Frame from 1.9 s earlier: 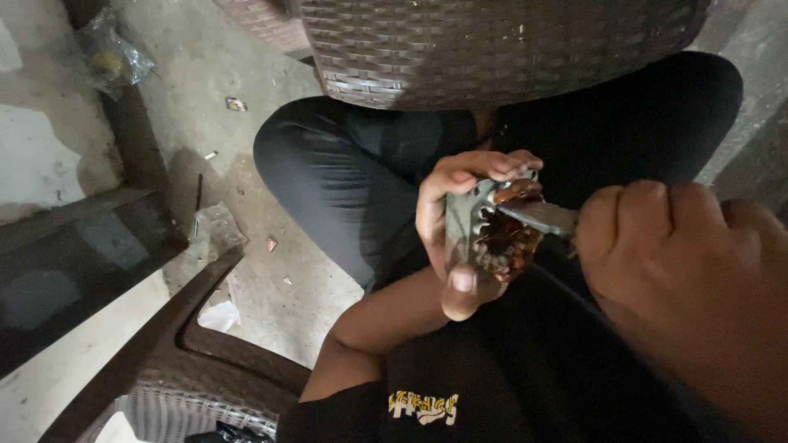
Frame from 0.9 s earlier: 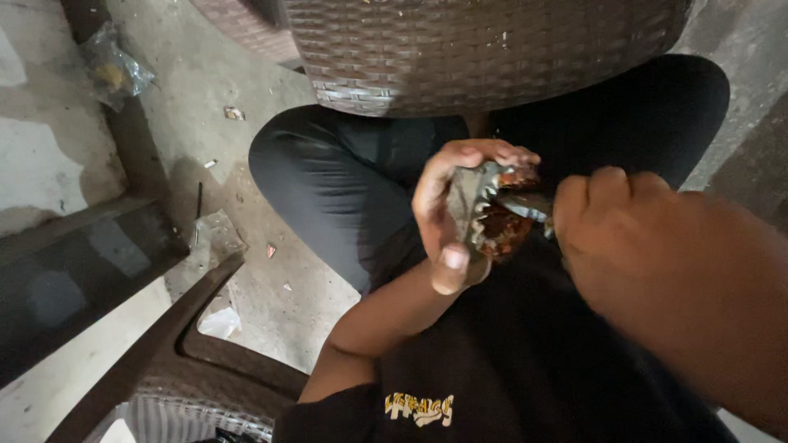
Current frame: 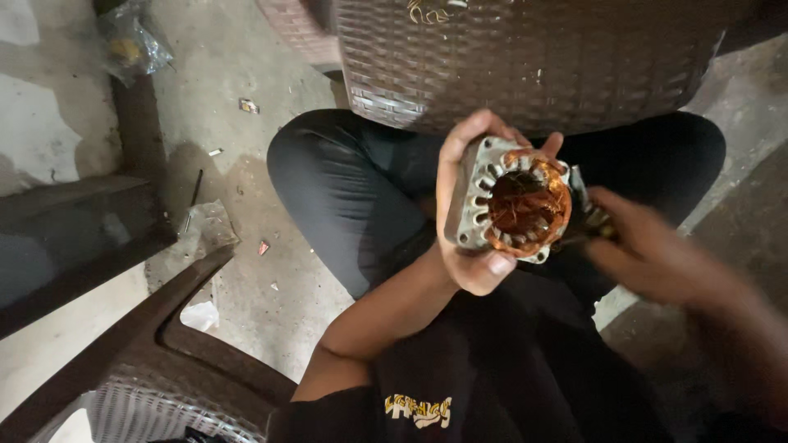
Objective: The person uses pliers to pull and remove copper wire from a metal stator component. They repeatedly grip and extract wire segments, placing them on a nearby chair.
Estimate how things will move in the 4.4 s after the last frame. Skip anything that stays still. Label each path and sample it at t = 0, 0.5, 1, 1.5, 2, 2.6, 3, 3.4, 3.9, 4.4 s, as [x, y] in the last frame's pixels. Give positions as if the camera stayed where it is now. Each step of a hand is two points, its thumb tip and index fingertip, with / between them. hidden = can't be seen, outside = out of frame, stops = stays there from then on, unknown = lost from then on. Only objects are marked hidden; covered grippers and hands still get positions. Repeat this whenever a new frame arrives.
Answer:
metal stator with copper windings: [512, 201] [548, 214] [547, 231] [537, 212] [535, 215] [532, 208] [534, 207] [537, 204] [533, 227] [541, 281]
needle-nose pliers: [586, 212] [641, 184] [633, 168] hidden hidden hidden hidden hidden hidden hidden
left hand: [506, 258]/[481, 122] [578, 284]/[515, 164] [560, 293]/[562, 157] [573, 259]/[513, 136] [578, 264]/[506, 141] [580, 256]/[498, 135] [584, 264]/[501, 134] [574, 272]/[491, 119] [571, 297]/[531, 157] [544, 365]/[566, 215]
right hand: [576, 241]/[567, 208] [608, 244]/[571, 195] [617, 220]/[572, 181] [507, 264]/[498, 246] [496, 265]/[488, 252] [490, 252]/[486, 239] [489, 247]/[488, 233] [484, 244]/[486, 232] [486, 240]/[492, 227] [521, 226]/[532, 210]

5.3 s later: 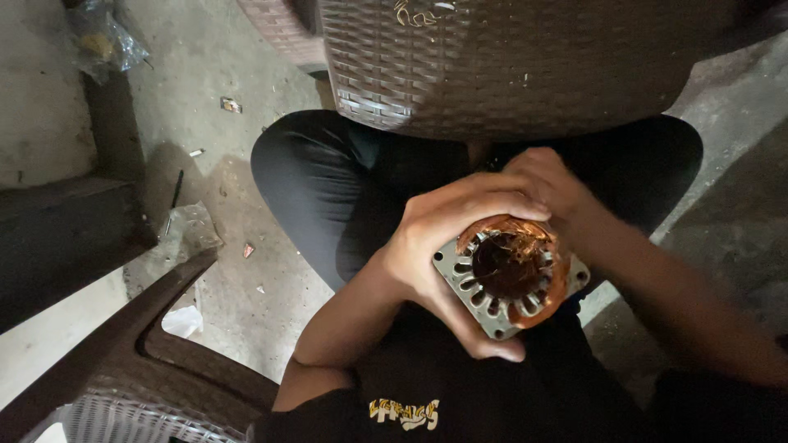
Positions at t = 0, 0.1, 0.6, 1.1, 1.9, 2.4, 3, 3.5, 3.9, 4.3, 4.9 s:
metal stator with copper windings: [511, 271] [517, 266] [511, 209] [495, 183] [510, 223] [512, 246] [507, 247] [511, 258] [518, 274] [525, 283] [524, 268]
left hand: [512, 357]/[534, 210] [526, 348]/[534, 200] [565, 282]/[484, 145] [580, 247]/[450, 134] [542, 300]/[521, 154] [523, 324]/[544, 180] [498, 333]/[541, 195] [496, 342]/[547, 209] [489, 360]/[563, 224] [492, 370]/[570, 233] [509, 348]/[571, 208]
right hand: [493, 206]/[502, 195] [476, 208]/[485, 197] [476, 191]/[484, 183] [467, 200]/[477, 192] [470, 187]/[488, 178] [492, 173]/[517, 173] [490, 179]/[515, 170] [497, 180]/[516, 168] [504, 181]/[514, 158] [504, 171]/[515, 153] [499, 162]/[506, 136]

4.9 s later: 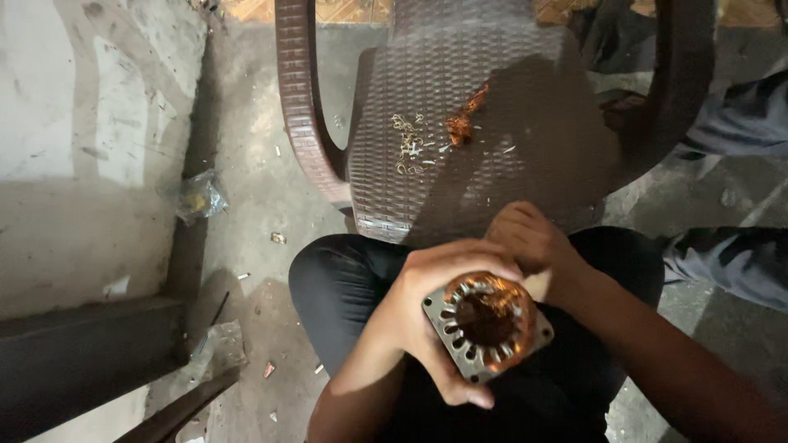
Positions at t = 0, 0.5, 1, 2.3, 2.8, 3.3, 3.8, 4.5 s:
metal stator with copper windings: [486, 324] [515, 280] [506, 288] [505, 331] [488, 320] [478, 226] [477, 201] [467, 208]
needle-nose pliers: hidden hidden hidden hidden hidden hidden [484, 320] [499, 293]
left hand: [483, 396]/[510, 279] [544, 351]/[515, 216] [569, 360]/[472, 230] [510, 409]/[529, 277] [473, 384]/[519, 264] [500, 272]/[479, 188] [495, 240]/[468, 165] [469, 241]/[465, 179]
right hand: [484, 273]/[487, 254] [462, 250]/[463, 241] [465, 239]/[465, 236] [472, 245]/[477, 238] [465, 251]/[471, 239] [471, 239]/[468, 207] [475, 345]/[462, 331] [496, 316]/[487, 300]

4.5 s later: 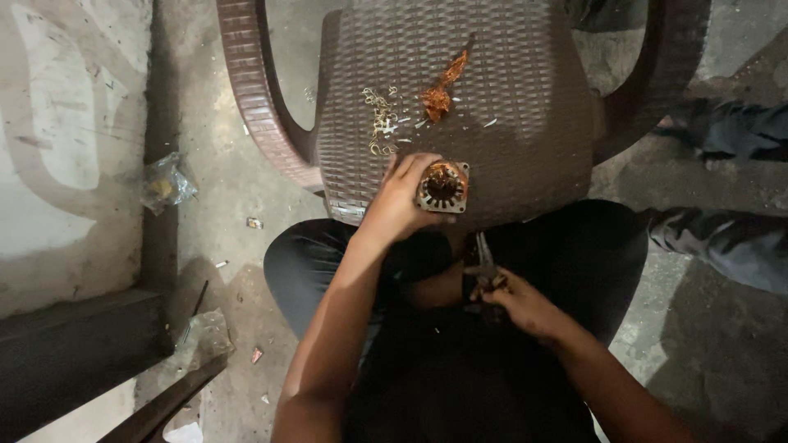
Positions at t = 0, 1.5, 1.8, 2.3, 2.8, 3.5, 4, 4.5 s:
metal stator with copper windings: [443, 187] [461, 196] [463, 200] [460, 220] [469, 259] [473, 272] [457, 244] [455, 237]
needle-nose pliers: [486, 271] hidden hidden hidden hidden hidden hidden [555, 242]
left hand: [449, 222]/[437, 157] [485, 225]/[442, 160] [490, 227]/[444, 166] [488, 256]/[451, 180] [488, 324]/[471, 209] [479, 340]/[476, 221] [478, 293]/[453, 198] [472, 284]/[457, 191]
right hand: [485, 295]/[475, 278] [463, 236]/[470, 200] [457, 236]/[463, 202] [459, 243]/[460, 220] [442, 278]/[448, 220] [480, 262]/[430, 218] [451, 270]/[440, 229] [551, 279]/[551, 260]

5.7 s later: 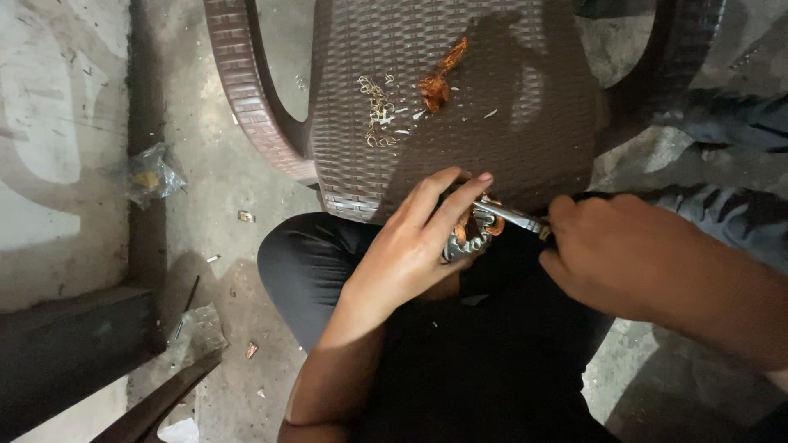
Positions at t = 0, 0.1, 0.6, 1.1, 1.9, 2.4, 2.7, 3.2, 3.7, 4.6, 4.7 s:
metal stator with copper windings: [470, 230] [468, 227] [451, 223] [436, 235] [436, 248] [438, 246] [440, 248] [442, 251] [440, 255] [453, 245] [456, 244]
needle-nose pliers: [527, 223] [525, 220] [518, 233] [505, 250] [508, 260] [525, 257] [519, 258] [518, 264] [511, 265] [507, 257] [507, 257]
left hand: [472, 252]/[486, 178] [474, 255]/[481, 171] [461, 273]/[441, 170] [380, 228]/[429, 197] [375, 224]/[432, 207] [380, 252]/[430, 201] [394, 264]/[441, 209] [412, 278]/[450, 216] [394, 264]/[444, 219] [407, 234]/[453, 206] [409, 232]/[456, 209]
right hand: [548, 263]/[585, 242] [538, 257]/[576, 230] [510, 266]/[525, 244] [507, 293]/[524, 279] [543, 274]/[563, 270] [558, 295]/[553, 270] [538, 290]/[528, 286] [543, 290]/[549, 299] [522, 303]/[528, 292] [552, 269]/[562, 264] [552, 260]/[560, 264]

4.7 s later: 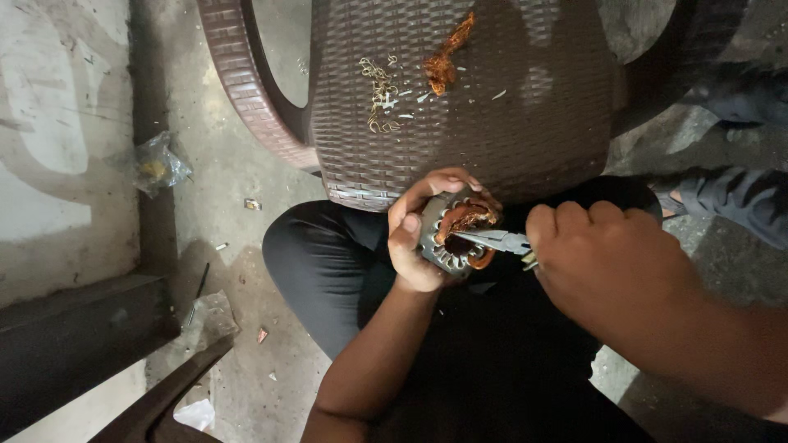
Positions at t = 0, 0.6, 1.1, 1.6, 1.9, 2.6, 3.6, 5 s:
metal stator with copper windings: [459, 230] [450, 221] [447, 218] [481, 228] [475, 235] [453, 232] [472, 233] [458, 270]
needle-nose pliers: [512, 242] [531, 233] [514, 226] [545, 223] [537, 230] [513, 278] hidden hidden
left hand: [410, 219]/[459, 194] [392, 214]/[447, 183] [369, 237]/[423, 184] [492, 304]/[452, 167] [485, 288]/[466, 183] [473, 284]/[431, 187] [497, 290]/[449, 192] [469, 345]/[469, 213]
right hand: [560, 245]/[567, 249] [558, 266]/[581, 220] [480, 262]/[474, 237] [509, 262]/[502, 234] [506, 268]/[499, 232] [507, 302]/[497, 296] [488, 303]/[471, 296] [473, 283]/[466, 251]

